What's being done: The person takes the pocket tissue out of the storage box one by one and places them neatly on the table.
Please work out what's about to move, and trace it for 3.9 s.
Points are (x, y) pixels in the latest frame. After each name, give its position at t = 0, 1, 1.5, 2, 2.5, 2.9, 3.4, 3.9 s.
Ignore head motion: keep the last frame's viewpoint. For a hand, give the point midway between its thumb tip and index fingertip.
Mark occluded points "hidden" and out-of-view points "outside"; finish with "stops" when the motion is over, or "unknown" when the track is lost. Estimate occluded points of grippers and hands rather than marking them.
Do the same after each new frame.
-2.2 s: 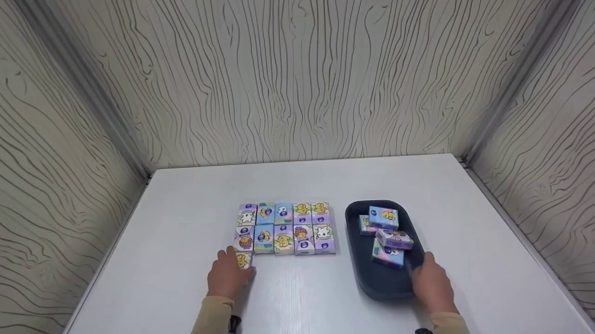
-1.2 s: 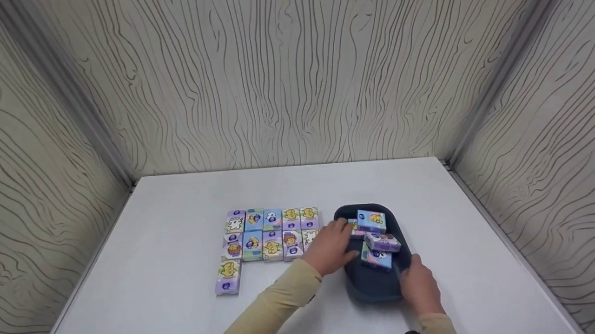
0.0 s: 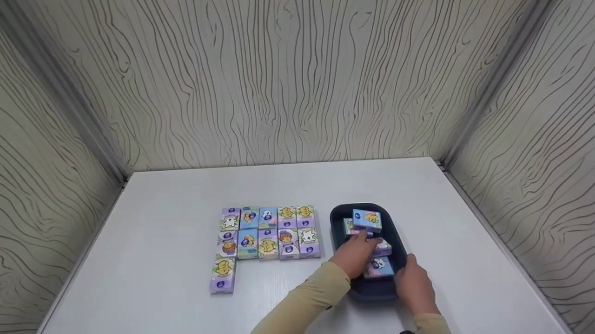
purple tissue pack with cartoon girl: (377, 247) (369, 238) (319, 249) (268, 277) (262, 282) (254, 278) (247, 272) (245, 272)
left hand: (381, 254) (372, 248) (327, 262) (284, 290) (277, 304) (270, 300) (262, 295) (275, 291)

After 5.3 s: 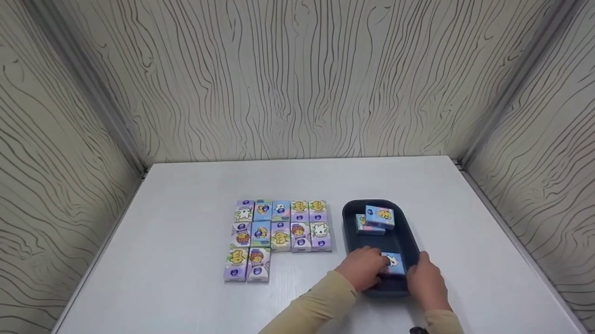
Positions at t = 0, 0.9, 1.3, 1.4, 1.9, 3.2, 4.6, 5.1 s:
blue tissue pack with white cartoon: (389, 263) (392, 253) (368, 238) (361, 236) (317, 247) (283, 261) stops
left hand: (390, 280) (390, 267) (371, 254) (364, 253) (326, 261) (295, 282) (374, 233) (377, 234)

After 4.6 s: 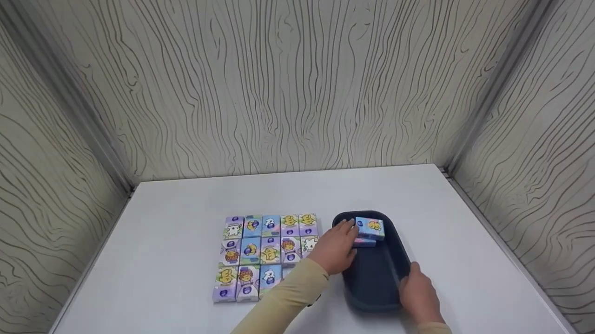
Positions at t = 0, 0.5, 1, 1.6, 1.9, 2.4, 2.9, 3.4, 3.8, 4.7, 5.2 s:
blue tissue pack with yellow cartoon: (369, 227) (369, 227) (366, 229) (364, 238) (365, 239) (347, 232) (309, 279) (302, 287) (296, 283) (292, 280) (292, 280)
left hand: (365, 246) (368, 246) (367, 246) (368, 248) (370, 249) (357, 242) (327, 287) (320, 299) (317, 297) (342, 263) (370, 249)

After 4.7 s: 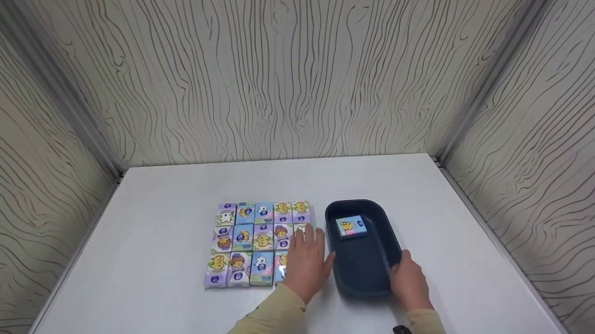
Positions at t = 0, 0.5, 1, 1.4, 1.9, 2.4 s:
left hand: (335, 250) (362, 237) (360, 237) (365, 238) (362, 243) unknown

